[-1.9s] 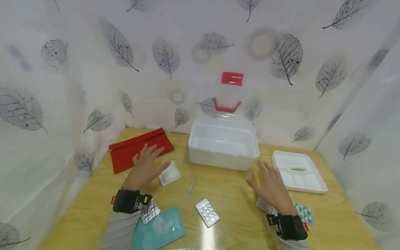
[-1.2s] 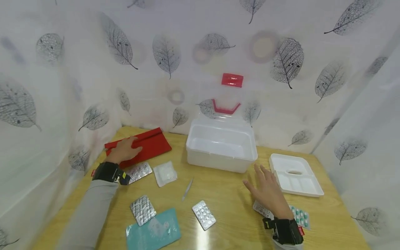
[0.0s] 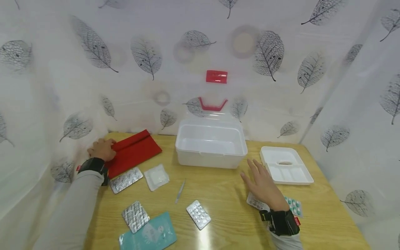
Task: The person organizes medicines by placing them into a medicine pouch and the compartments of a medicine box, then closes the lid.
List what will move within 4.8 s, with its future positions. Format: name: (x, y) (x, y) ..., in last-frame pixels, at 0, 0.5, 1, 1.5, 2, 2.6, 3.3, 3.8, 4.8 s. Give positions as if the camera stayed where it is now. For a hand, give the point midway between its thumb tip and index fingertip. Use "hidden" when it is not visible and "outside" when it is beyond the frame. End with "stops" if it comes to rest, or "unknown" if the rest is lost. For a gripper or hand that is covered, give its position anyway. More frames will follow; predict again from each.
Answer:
red zippered pouch: (129, 153) (126, 150) (128, 151) (132, 163) (133, 163) (140, 163) (142, 160) (140, 154) (143, 158)
left hand: (113, 148) (108, 140) (116, 140) (126, 153) (122, 149) (123, 154) (127, 152) (129, 149) (131, 150)

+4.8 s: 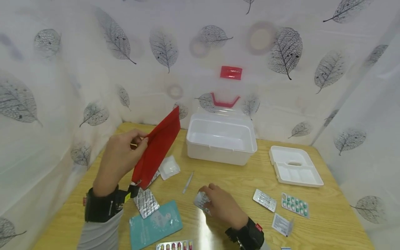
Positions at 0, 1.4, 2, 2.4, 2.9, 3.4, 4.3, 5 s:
red zippered pouch: (157, 147) (166, 152) (168, 162) (167, 160) (164, 159) (160, 154) stops
silver blister pack of round tablets: (203, 202) (191, 173) (178, 167) (168, 173) (165, 168) (161, 159) stops
left hand: (147, 139) (154, 145) (161, 150) (158, 149) (151, 146) (144, 141) stops
right hand: (202, 200) (190, 174) (183, 169) (169, 174) (175, 175) (183, 206) (186, 240) (186, 237)

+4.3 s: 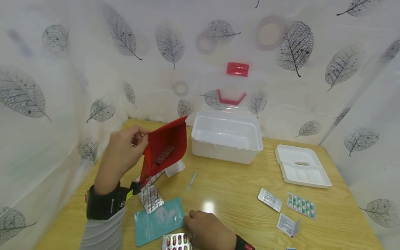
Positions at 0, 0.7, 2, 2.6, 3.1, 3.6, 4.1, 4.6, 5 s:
red zippered pouch: (164, 149) (165, 150) (170, 156) (172, 158) (173, 160) (171, 155) stops
silver blister pack of round tablets: (164, 155) (165, 155) (169, 163) hidden hidden hidden hidden hidden hidden
blister pack of red and yellow capsules: (179, 243) (182, 239) (179, 196) (172, 169) (172, 170) (170, 164) stops
left hand: (147, 136) (148, 138) (156, 142) (159, 144) (161, 145) (155, 141) stops
right hand: (190, 238) (190, 234) (188, 194) (184, 167) (181, 168) (178, 185) (168, 205) (168, 221) (171, 225)

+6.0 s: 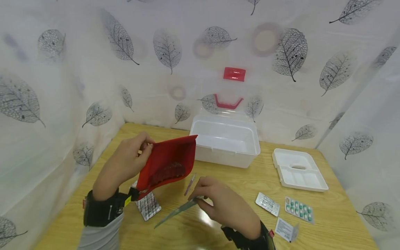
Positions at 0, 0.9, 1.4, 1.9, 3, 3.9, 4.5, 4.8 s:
flat teal packet: (177, 211) (174, 169) (166, 179) (169, 175) (167, 171) (166, 171) (169, 172) (169, 173)
metal tweezers: (189, 185) (189, 185) (189, 185) (189, 185) hidden hidden (195, 182) (194, 177)
right hand: (192, 202) (190, 164) (175, 172) (188, 172) (184, 188) (189, 192) (198, 186) (191, 179)

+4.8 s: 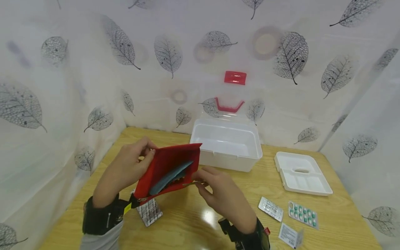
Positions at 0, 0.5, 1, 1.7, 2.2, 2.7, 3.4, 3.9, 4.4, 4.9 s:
red zippered pouch: (168, 169) (168, 170) (166, 169) (165, 170) (165, 169) (158, 164) stops
flat teal packet: (171, 178) (168, 181) (163, 181) (163, 182) (167, 178) (160, 172) (157, 169) (157, 171) stops
silver foil blister pack of orange pills: (149, 211) (149, 211) (149, 211) (149, 211) (149, 211) (149, 211) (146, 210) (147, 212) (152, 214) (166, 203)
left hand: (155, 152) (157, 152) (156, 153) (155, 152) (153, 151) (143, 146) (138, 144) (139, 145) (140, 146) (142, 146)
right hand: (192, 183) (177, 181) (170, 173) (170, 171) (169, 197) (159, 205) (143, 220) (149, 219) (152, 216) (161, 206)

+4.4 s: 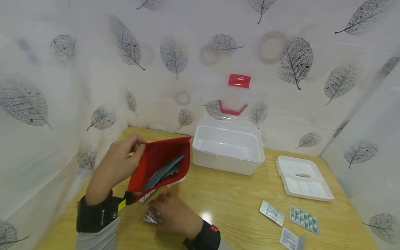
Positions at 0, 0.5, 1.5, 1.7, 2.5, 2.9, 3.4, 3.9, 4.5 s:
red zippered pouch: (161, 164) (162, 163) (166, 167) (167, 167) (167, 166) (163, 161) (158, 154) stops
flat teal packet: (163, 172) (164, 173) (168, 175) (167, 178) (168, 179) (167, 171) (164, 161) stops
silver foil blister pack of orange pills: (154, 215) (170, 204) (186, 177) (183, 172) (165, 176) (163, 171) (158, 164) stops
white square gauze packet: (176, 182) (176, 182) (176, 182) (176, 182) (176, 182) (176, 182) (176, 182) (172, 177) (182, 192)
left hand: (145, 146) (147, 146) (153, 149) (155, 150) (153, 149) (146, 145) (137, 138) stops
right hand: (154, 217) (165, 207) (191, 183) (190, 178) (182, 174) (191, 170) (182, 177) (173, 184) (181, 187)

